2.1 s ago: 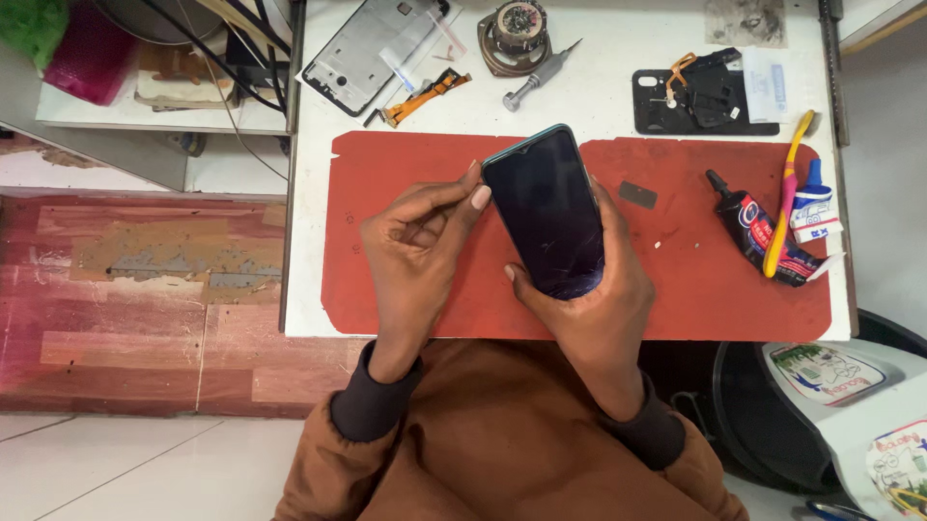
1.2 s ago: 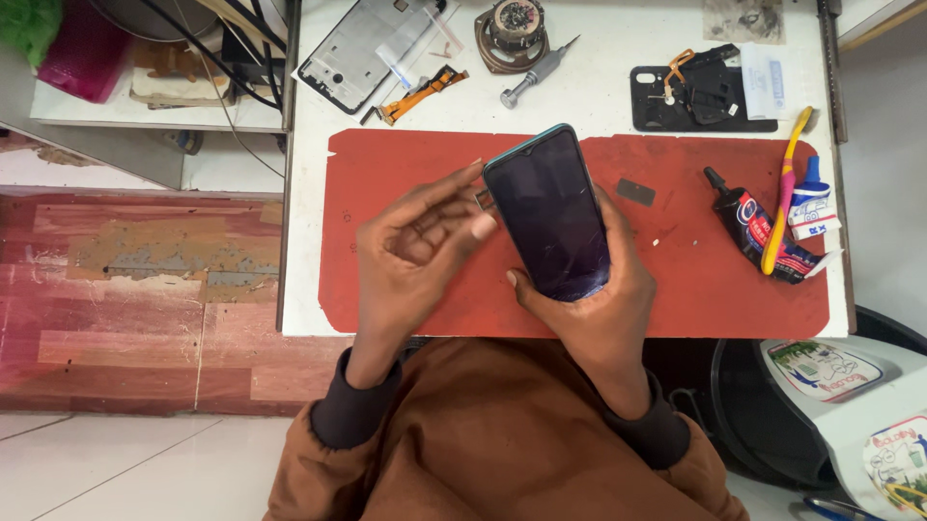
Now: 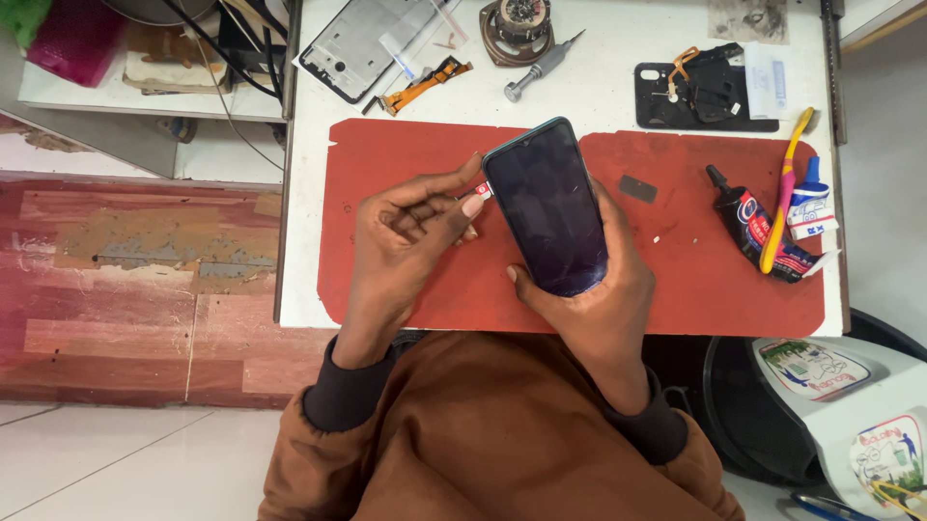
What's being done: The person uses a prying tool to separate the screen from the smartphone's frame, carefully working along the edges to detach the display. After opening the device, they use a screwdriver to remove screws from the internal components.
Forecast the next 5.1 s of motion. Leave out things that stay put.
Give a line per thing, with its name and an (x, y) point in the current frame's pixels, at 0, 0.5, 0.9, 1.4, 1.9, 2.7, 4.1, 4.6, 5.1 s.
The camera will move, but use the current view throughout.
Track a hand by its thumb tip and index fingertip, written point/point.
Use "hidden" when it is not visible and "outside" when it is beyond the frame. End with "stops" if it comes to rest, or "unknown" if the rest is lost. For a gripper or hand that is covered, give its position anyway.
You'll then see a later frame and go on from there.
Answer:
teal smartphone with cracked screen: (547, 207) (542, 206) (541, 207) (523, 227) (480, 186) (447, 211) (449, 199) (451, 201) (456, 204)
SIM tray with cards: (479, 192) (436, 185) (407, 201) (399, 206) (389, 212) (389, 212) hidden hidden hidden
small flat black prying tool: (637, 188) (637, 188) (637, 188) (637, 188) (637, 188) (603, 208) (531, 270) (535, 272) (543, 268)
left hand: (478, 205)/(477, 165) (424, 191)/(425, 171) (395, 214)/(383, 186) (433, 245)/(439, 167) (542, 224)/(478, 161) (498, 236)/(429, 167) (517, 201)/(430, 152) (518, 210)/(431, 155) (530, 216)/(434, 164)
right hand: (511, 269)/(583, 180) (509, 268)/(581, 179) (508, 268)/(579, 179) (547, 288)/(562, 180) (665, 180)/(682, 150) (616, 225)/(615, 196) (543, 279)/(549, 257) (547, 281)/(556, 269) (551, 276)/(562, 273)

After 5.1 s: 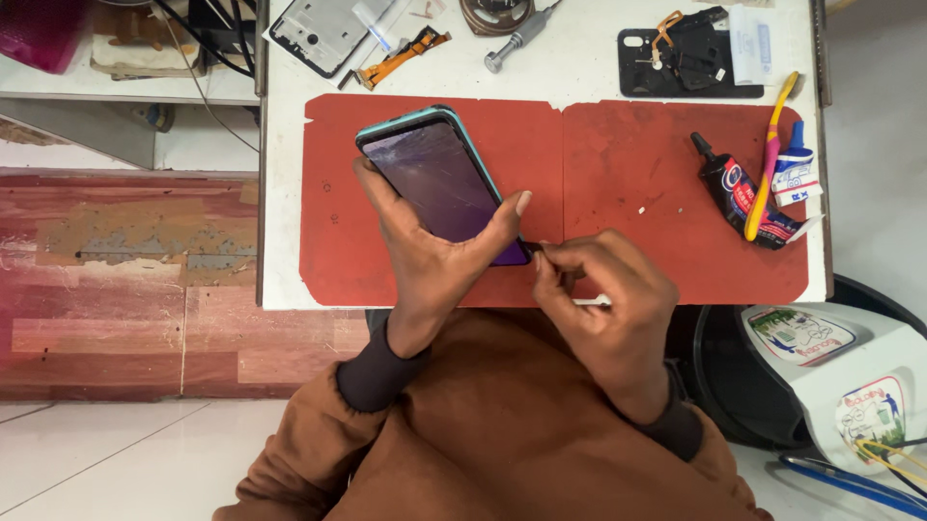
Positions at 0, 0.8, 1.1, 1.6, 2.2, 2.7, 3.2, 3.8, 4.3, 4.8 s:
teal smartphone with cracked screen: (442, 185) (428, 182) (428, 182) (431, 183) (433, 183) (431, 181) (436, 180) (434, 182) (432, 187) (419, 178)
small flat black prying tool: (533, 247) (530, 232) (524, 237) (528, 242) (526, 236) stops
left hand: (519, 195)/(417, 144) (495, 181)/(391, 134) (496, 181)/(395, 136) (502, 187)/(401, 139) (496, 193)/(353, 140) (492, 186)/(398, 146) (475, 181)/(389, 130) (475, 182)/(396, 143) (468, 179)/(395, 142) (456, 174)/(383, 153)
right hand: (542, 256)/(553, 252) (542, 244)/(550, 222) (540, 245)/(542, 224) (541, 246)/(548, 227) (536, 244)/(546, 226) (530, 239)/(537, 232) (531, 244)/(532, 228) (521, 230)/(529, 221) (530, 239)/(527, 223) (532, 236)/(541, 226)

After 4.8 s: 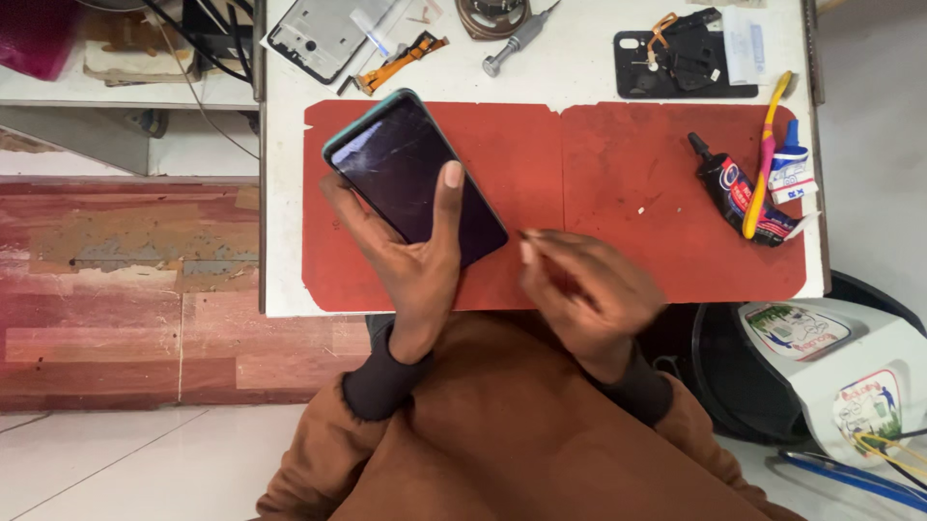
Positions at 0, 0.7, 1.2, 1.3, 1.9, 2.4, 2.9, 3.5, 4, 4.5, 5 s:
small flat black prying tool: (520, 236) (504, 236) (503, 242) (504, 245) (509, 235) (508, 239) (507, 241) (506, 241) (500, 229) stops
left hand: (451, 176)/(378, 156) (438, 179)/(379, 152) (438, 185)/(375, 150) (436, 181)/(380, 150) (447, 175)/(386, 143) (417, 168)/(369, 144) (426, 173)/(372, 146) (436, 171)/(381, 141) (441, 170)/(371, 134) (442, 168)/(387, 133) (439, 170)/(375, 132)
right hand: (528, 237)/(537, 227) (514, 244)/(519, 225) (515, 249)/(518, 232) (512, 251)/(519, 237) (518, 244)/(523, 228) (518, 243)/(522, 226) (514, 245)/(521, 231) (514, 250)/(518, 236) (512, 239)/(514, 226) stops

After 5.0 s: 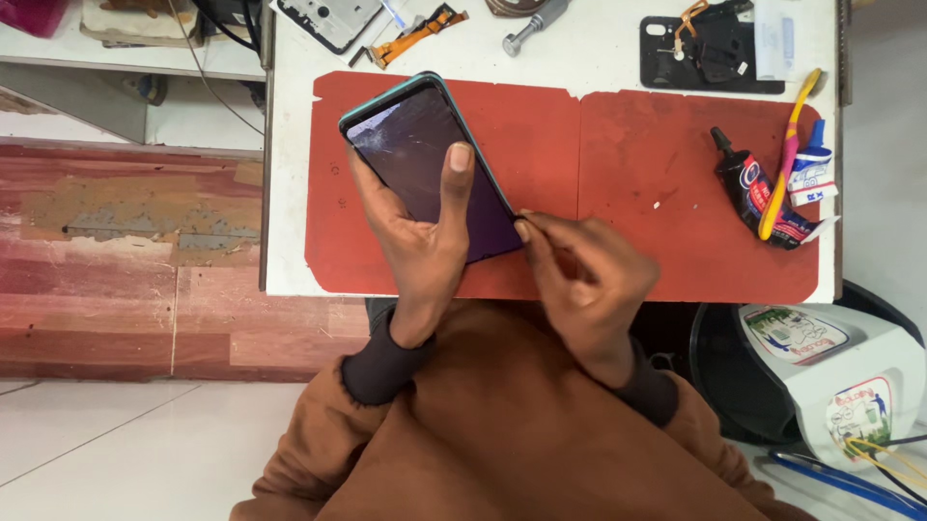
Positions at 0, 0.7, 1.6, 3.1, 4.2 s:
teal smartphone with cracked screen: (430, 169) (427, 167) (436, 175) (447, 184) (450, 188)
small flat black prying tool: (519, 219) (527, 241) (513, 199) (518, 189) (517, 183)
left hand: (457, 154)/(389, 110) (447, 146)/(397, 118) (466, 163)/(400, 122) (482, 176)/(422, 129) (493, 173)/(433, 134)
right hand: (529, 228)/(536, 214) (524, 246)/(536, 239) (520, 205)/(533, 187) (522, 198)/(537, 178) (523, 189)/(527, 167)

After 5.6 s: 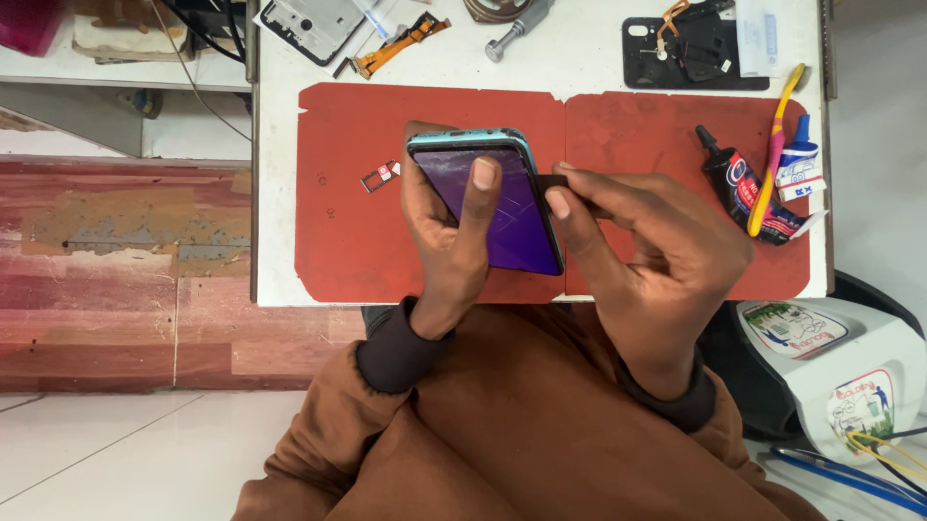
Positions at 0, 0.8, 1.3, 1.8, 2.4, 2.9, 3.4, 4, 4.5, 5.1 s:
teal smartphone with cracked screen: (485, 200) (485, 201) (488, 205) (501, 211) (528, 204) (534, 211) (533, 209) (545, 234) (546, 223) (576, 221)
small flat black prying tool: (552, 184) (561, 190) (582, 207) (586, 206) (607, 207) (603, 208) (617, 224) (622, 248) hidden hidden
left hand: (484, 164)/(470, 157) (523, 187)/(464, 171) (514, 173)/(473, 158) (513, 183)/(493, 179) (571, 243)/(502, 168) (582, 236)/(504, 172) (579, 248)/(520, 181) (563, 237)/(527, 219) (548, 205)/(528, 204) (573, 207)/(557, 194)
right hand: (560, 194)/(581, 165) (570, 197)/(581, 183) (595, 202)/(605, 188) (597, 206)/(617, 181) (616, 206)/(631, 201) (604, 206)/(616, 191) (631, 227)/(645, 212) (641, 239)/(666, 229) (629, 232)/(630, 223) (666, 227)/(665, 204)

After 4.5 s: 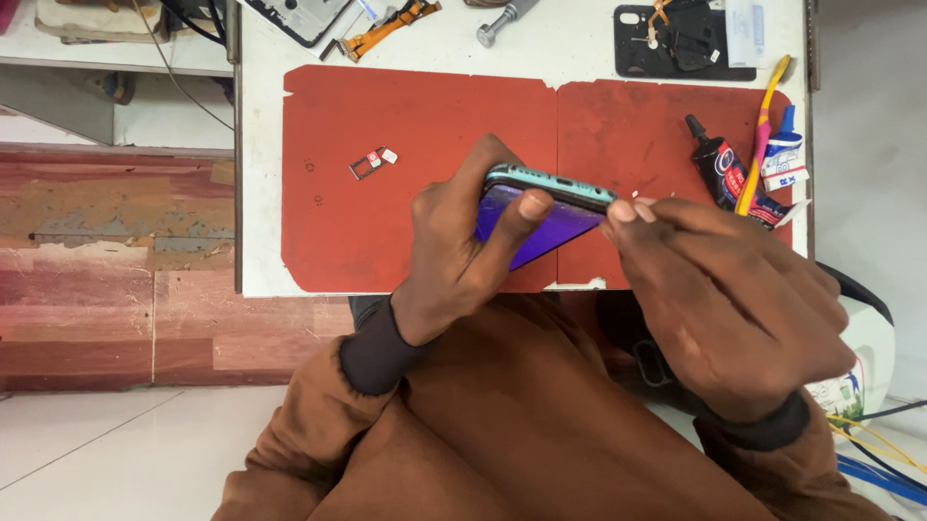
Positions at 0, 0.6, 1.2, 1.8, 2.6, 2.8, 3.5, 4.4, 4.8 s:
teal smartphone with cracked screen: (543, 210) (574, 207) (582, 216) (569, 227) (556, 226) (563, 230) (577, 231) (568, 224) (531, 217)
left hand: (546, 190)/(524, 191) (572, 193)/(554, 180) (587, 224)/(561, 197) (608, 270)/(553, 188) (594, 252)/(547, 184) (596, 257)/(549, 194) (616, 268)/(566, 192) (608, 234)/(537, 175) (581, 243)/(513, 187)
right hand: (629, 218)/(632, 208) (666, 213)/(667, 189) (659, 214)/(657, 186) (663, 222)/(684, 193) (622, 225)/(623, 200) (618, 258)/(583, 237) (647, 241)/(622, 205) (672, 173)/(636, 138) (765, 207)/(718, 210)

